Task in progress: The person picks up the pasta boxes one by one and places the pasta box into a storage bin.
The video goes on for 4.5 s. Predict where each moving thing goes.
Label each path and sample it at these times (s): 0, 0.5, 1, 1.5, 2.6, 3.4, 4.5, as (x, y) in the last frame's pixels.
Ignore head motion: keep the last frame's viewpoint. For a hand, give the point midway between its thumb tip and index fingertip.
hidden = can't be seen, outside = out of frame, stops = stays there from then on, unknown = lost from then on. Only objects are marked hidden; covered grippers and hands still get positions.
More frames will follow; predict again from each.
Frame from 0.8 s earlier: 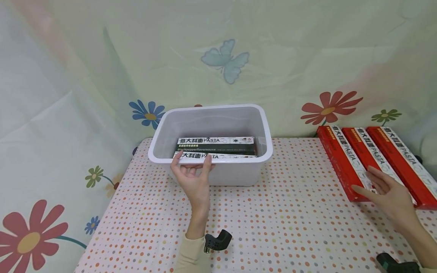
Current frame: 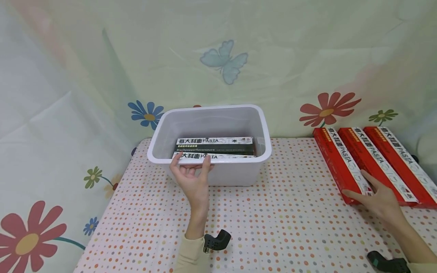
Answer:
red pasta box: (341, 163) (341, 163) (339, 165) (323, 150) (219, 141) (210, 148) (211, 153)
right hand: (368, 178) (365, 180) (369, 182) (357, 170) (252, 138) (240, 146) (240, 144)

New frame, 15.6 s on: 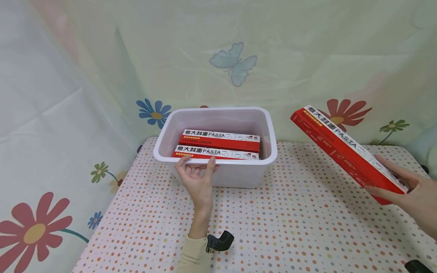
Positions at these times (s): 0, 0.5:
red pasta box: (348, 153) (267, 131)
right hand: (386, 167) (305, 138)

